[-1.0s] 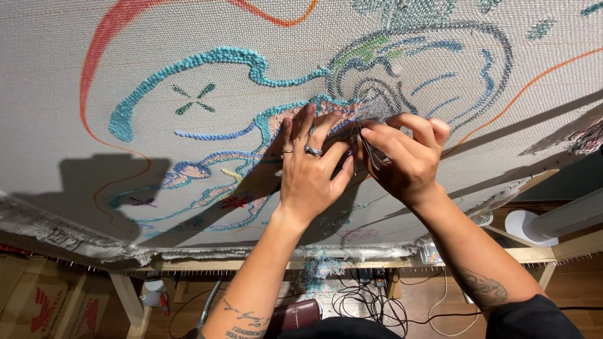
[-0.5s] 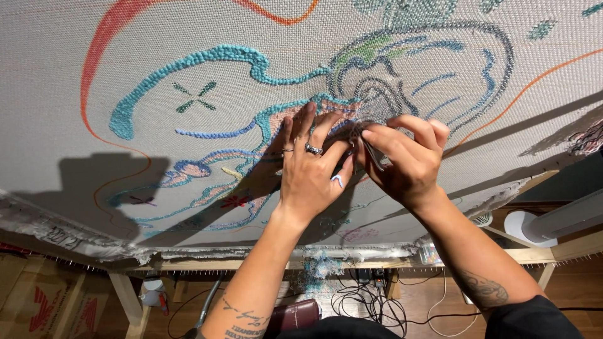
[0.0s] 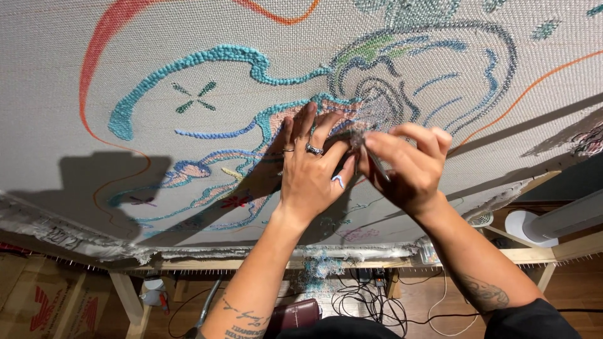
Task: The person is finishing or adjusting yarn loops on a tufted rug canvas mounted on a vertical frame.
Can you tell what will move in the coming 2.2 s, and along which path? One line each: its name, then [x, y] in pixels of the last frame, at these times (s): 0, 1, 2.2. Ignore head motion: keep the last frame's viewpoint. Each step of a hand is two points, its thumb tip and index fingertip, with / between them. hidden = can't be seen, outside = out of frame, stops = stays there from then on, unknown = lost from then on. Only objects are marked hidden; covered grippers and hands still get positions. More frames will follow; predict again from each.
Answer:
small metal thread snips: [377, 165] [374, 169] [394, 170]
right hand: [361, 146]/[363, 139] [357, 156]/[356, 146] [373, 151]/[375, 146]

